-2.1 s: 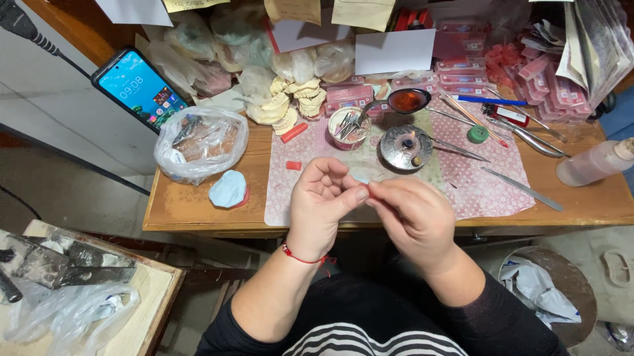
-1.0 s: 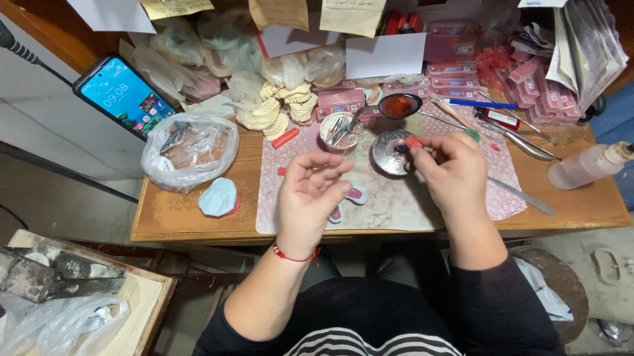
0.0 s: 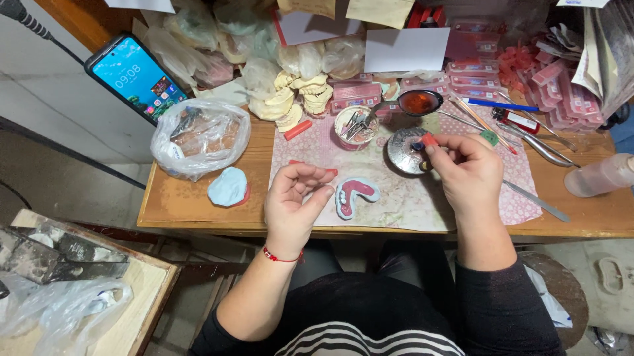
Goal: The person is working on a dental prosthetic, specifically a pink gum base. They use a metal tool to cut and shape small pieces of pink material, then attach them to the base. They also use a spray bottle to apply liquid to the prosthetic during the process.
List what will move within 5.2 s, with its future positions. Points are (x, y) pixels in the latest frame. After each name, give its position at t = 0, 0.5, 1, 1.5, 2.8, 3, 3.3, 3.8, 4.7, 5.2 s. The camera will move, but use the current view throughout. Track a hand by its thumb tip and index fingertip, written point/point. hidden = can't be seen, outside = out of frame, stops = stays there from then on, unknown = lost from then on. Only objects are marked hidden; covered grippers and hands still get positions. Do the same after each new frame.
short pink wax piece: (429, 140) (364, 187) (365, 188) (365, 191) (364, 194) (366, 192) (367, 192) (369, 193) (361, 194) (367, 190)
translucent plastic bottle with nozzle: (601, 176) (601, 176) (601, 176) (601, 176) (601, 176) (601, 176) (601, 176) (601, 176) (502, 208) (418, 224)
left hand: (332, 190)/(314, 171) (360, 212)/(358, 184) (363, 214)/(362, 185) (364, 214)/(362, 187) (363, 221)/(361, 184) (364, 220)/(362, 190) (365, 222)/(363, 190) (360, 233)/(352, 182) (349, 229)/(352, 172) (356, 229)/(349, 170)
right hand: (429, 149)/(438, 137) (368, 192)/(370, 185) (369, 194)/(366, 184) (371, 202)/(368, 189) (370, 207)/(369, 188) (370, 207)/(369, 189) (372, 206)/(370, 188) (537, 191)/(554, 221) (472, 216)/(517, 193) (395, 246)/(423, 203)

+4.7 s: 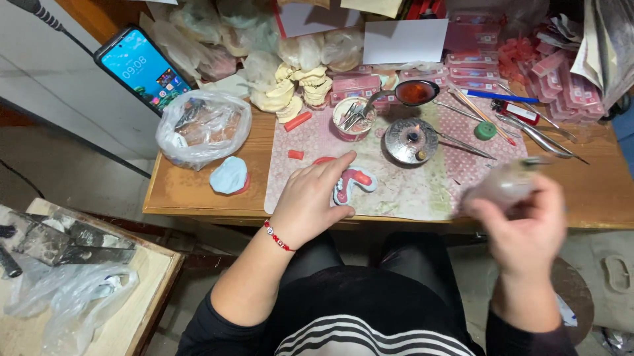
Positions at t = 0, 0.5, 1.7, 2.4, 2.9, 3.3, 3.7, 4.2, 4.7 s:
short pink wax piece: (361, 178) (367, 173) (375, 171) (365, 173) stops
long curved pink wax strip: (324, 160) (324, 160) (324, 160) (324, 160) (324, 160) (324, 160) (347, 162) (381, 159) (426, 128)
translucent plastic bottle with nozzle: (501, 190) (415, 205) (413, 202) (505, 186) (603, 162) (585, 158) stops
left hand: (349, 212)/(351, 156) (356, 212)/(349, 153) (362, 211)/(348, 149) (350, 209)/(348, 157) (345, 210)/(345, 160) (318, 165)/(312, 158) (342, 165)/(342, 158) (370, 174)/(372, 160) (322, 170)/(327, 159)
right hand: (472, 200)/(517, 176) (394, 228)/(422, 186) (394, 216)/(421, 188) (485, 196)/(526, 176) (599, 167)/(615, 151) unknown

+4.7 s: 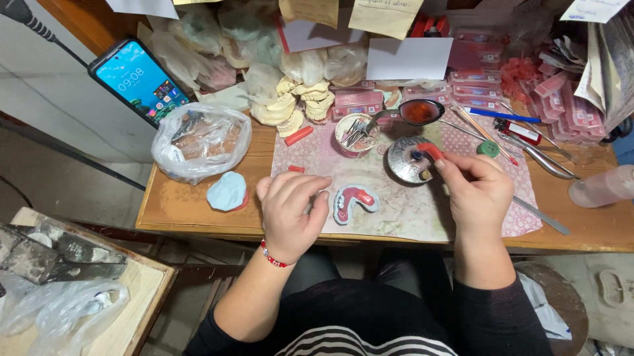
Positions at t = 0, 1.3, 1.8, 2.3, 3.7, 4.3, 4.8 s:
long curved pink wax strip: (431, 150) (425, 146) (357, 189) (360, 190) (366, 192) (358, 191) (360, 192)
left hand: (326, 192)/(332, 181) (324, 190)/(331, 183) (355, 215)/(350, 182) (351, 204)/(354, 187) (355, 193)/(351, 194) (352, 194)/(344, 193) (352, 195)/(341, 197)
right hand: (435, 162)/(446, 152) (429, 156)/(441, 147) (366, 196)/(368, 190) (370, 197)/(369, 189) (370, 199)/(376, 201) stops

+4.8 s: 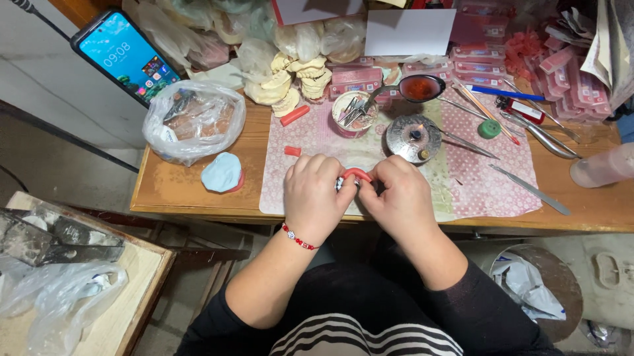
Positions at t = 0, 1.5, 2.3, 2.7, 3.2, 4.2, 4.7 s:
blue dental model with pink gum base: (351, 183) (353, 182) (351, 184) (351, 183) (340, 182) (339, 175) (339, 175)
long curved pink wax strip: (357, 173) (356, 171) (355, 172) (355, 173) (335, 175) (333, 171) (333, 171)
short pink wax piece: (292, 150) (292, 150) (292, 150) (292, 150) (292, 150) (307, 162) (383, 195)
left hand: (349, 176)/(338, 178) (346, 174)/(343, 161) (343, 176)/(346, 165) (338, 219)/(347, 152) (344, 211)/(338, 141) (314, 170)/(311, 159) (385, 201)/(385, 196)
right hand: (364, 180)/(372, 181) (375, 174)/(368, 161) (371, 178)/(360, 166) (370, 197)/(367, 158) (369, 182)/(370, 149) (387, 186)/(384, 176) (434, 194)/(432, 189)

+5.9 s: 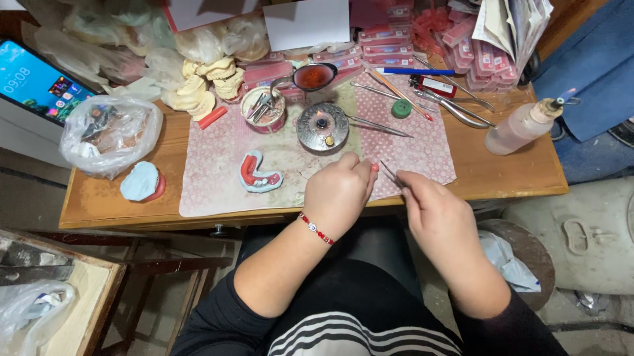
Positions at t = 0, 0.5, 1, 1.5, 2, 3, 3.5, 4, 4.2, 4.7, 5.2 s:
short pink wax piece: (374, 168) (376, 169) (376, 168) (374, 168) (374, 168) (276, 191) (212, 178) (202, 176) (207, 175) (265, 180) (278, 186)
flat metal scalpel: (398, 181) (384, 179) (383, 178) (382, 176) (379, 177) (426, 152) stops
metal wax spatula with round handle: (380, 127) (380, 127) (380, 127) (380, 127) (380, 127) (380, 127) (380, 127) (377, 128) (381, 132) (387, 136) (356, 175)
left hand: (371, 170)/(363, 172) (372, 173)/(361, 175) (373, 174)/(361, 174) (373, 176)/(363, 174) (373, 175)/(361, 178) (279, 193)/(281, 183) (217, 183)/(214, 172) (210, 182)/(202, 172) (217, 182)/(211, 161) (272, 188)/(271, 173) (291, 192)/(285, 176)
right hand: (406, 193)/(398, 176) (400, 201)/(386, 182) (399, 202)/(386, 181) (399, 201)/(387, 189) (401, 200)/(387, 188) (387, 167)/(378, 163) (326, 69)/(322, 63) (391, 134)/(391, 125) (388, 137)/(385, 124) (366, 138)/(374, 137) (314, 182)/(326, 176)

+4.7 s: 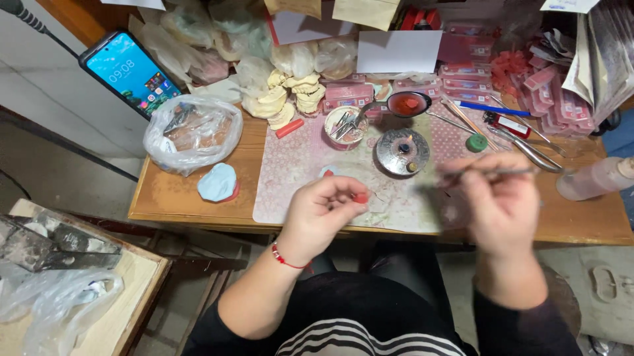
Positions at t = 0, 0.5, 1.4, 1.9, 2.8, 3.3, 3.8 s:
short pink wax piece: (361, 198) (383, 207) (408, 138) (408, 137) (412, 138) (378, 179) (384, 188)
metal wax spatula with round handle: (490, 172) (469, 208) (468, 149) (465, 154) (470, 158) (447, 186) (447, 183)
left hand: (363, 206)/(364, 192) (391, 214)/(388, 198) (327, 177)/(314, 154) (308, 173)/(306, 159) (316, 178)/(313, 164) (383, 201)/(377, 162) (388, 193)/(387, 177)
right hand: (468, 170)/(478, 171) (425, 209)/(438, 205) (444, 147)/(454, 142) (444, 147)/(456, 146) (450, 149)/(462, 148) (424, 191)/(433, 180) (430, 189)/(430, 181)

